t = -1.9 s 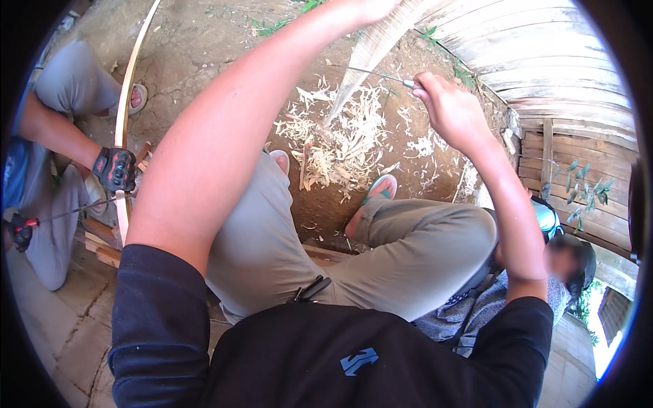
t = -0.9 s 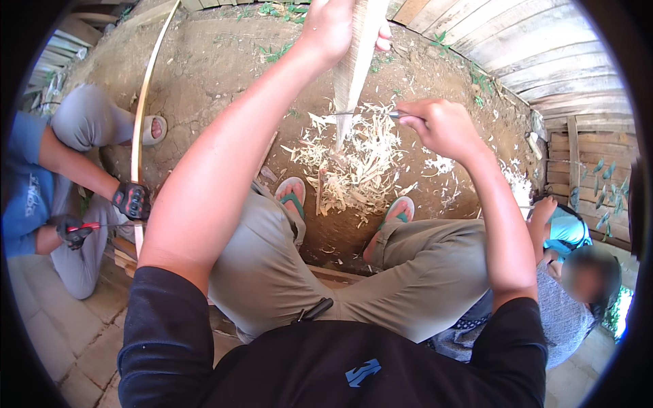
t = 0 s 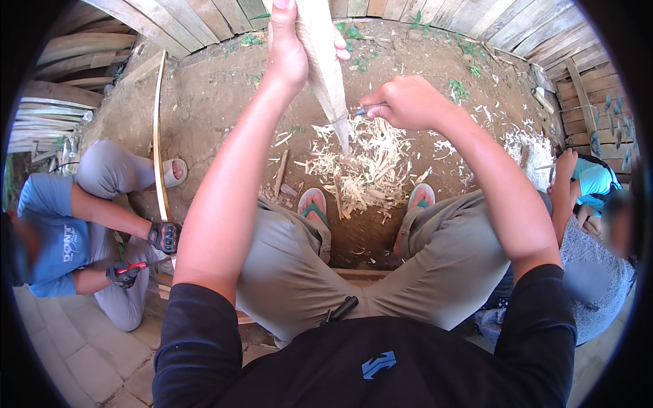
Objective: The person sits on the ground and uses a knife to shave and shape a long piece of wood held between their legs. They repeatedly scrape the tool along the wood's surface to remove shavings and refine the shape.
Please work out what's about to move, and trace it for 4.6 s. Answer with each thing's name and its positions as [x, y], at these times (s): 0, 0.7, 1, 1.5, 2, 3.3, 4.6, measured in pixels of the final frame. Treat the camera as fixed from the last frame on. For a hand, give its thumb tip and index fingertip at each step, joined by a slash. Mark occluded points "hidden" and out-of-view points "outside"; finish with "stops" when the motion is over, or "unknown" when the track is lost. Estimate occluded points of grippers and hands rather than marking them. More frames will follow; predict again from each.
long pale tapered wood piece: [319, 43] [317, 42] [321, 43] [333, 52] [344, 58] [352, 76] [353, 73]
thin-bladed knife: [352, 114] [373, 116] [368, 105] [368, 105] [358, 111] [371, 112] [361, 111]
left hand: [259, 10]/[322, 21] outside/[314, 2] [302, 1]/[312, 1] [336, 16]/[335, 17] [348, 11]/[346, 18] [363, 21]/[363, 24] [358, 20]/[354, 20]
right hand: [374, 113]/[366, 106] [392, 114]/[392, 110] [382, 101]/[394, 108] [380, 101]/[397, 105] [369, 113]/[386, 116] [383, 116]/[393, 115] [376, 112]/[380, 116]

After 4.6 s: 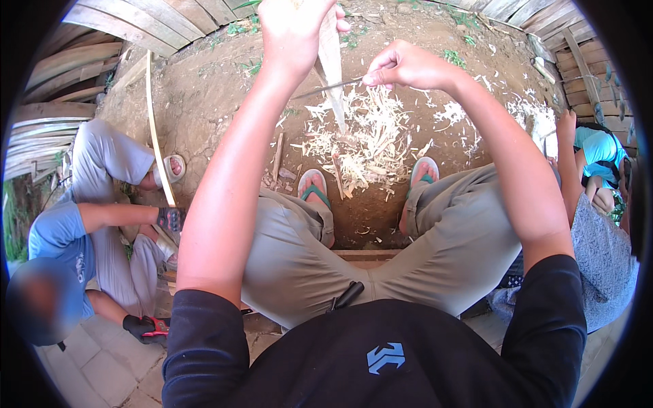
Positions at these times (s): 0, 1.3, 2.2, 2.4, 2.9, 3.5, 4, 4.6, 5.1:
long pale tapered wood piece: [329, 41] [290, 37] [291, 40] [289, 42] [293, 46] [298, 48] [297, 53] [300, 50] [291, 57]
thin-bladed knife: [347, 83] [340, 80] [326, 74] [322, 78] [320, 78] [332, 84] [330, 84] [344, 107] [337, 82]
right hand: [363, 82]/[368, 86] [351, 78]/[361, 75] [346, 76]/[359, 80] [343, 77]/[357, 82] [340, 81]/[354, 86] [351, 78]/[369, 85] [345, 79]/[367, 87] [352, 94]/[374, 96] [353, 81]/[376, 90]

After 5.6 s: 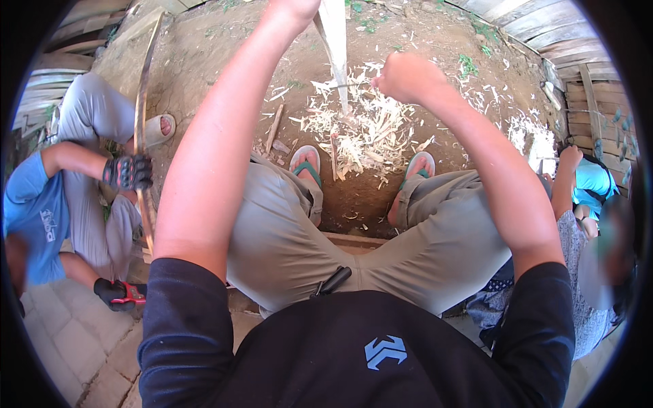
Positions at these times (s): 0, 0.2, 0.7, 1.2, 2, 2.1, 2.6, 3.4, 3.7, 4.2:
long pale tapered wood piece: [334, 22] [347, 23] [348, 25] [344, 23] [348, 51] [348, 54] [341, 53] [332, 34] [338, 35] [347, 36]
thin-bladed knife: [362, 82] [368, 73] [351, 64] [361, 87] [366, 77] [377, 67] [363, 85] [362, 77] [362, 83] [369, 90]
right hand: [380, 73]/[397, 78] [386, 69]/[403, 75] [362, 63]/[378, 67] [372, 76]/[391, 77] [385, 75]/[407, 83] [394, 67]/[415, 78] [378, 82]/[396, 85] [382, 76]/[395, 73] [378, 82]/[391, 78] [379, 83]/[395, 82]

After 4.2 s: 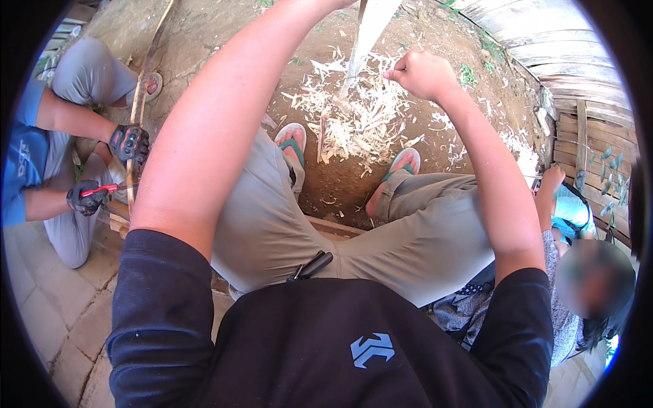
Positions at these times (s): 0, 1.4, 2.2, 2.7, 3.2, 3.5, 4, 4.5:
long pale tapered wood piece: [375, 18] [377, 18] outside outside outside outside outside [372, 6]
thin-bladed knife: [373, 78] [392, 64] [414, 69] [410, 70] [404, 74] [378, 75] [362, 77] [372, 69]
right hand: [385, 72]/[400, 75] [409, 64]/[419, 64] [418, 69]/[437, 66] [412, 78]/[418, 67] [409, 85]/[412, 72] [397, 77]/[402, 73] [376, 78]/[387, 75] [389, 71]/[394, 70]

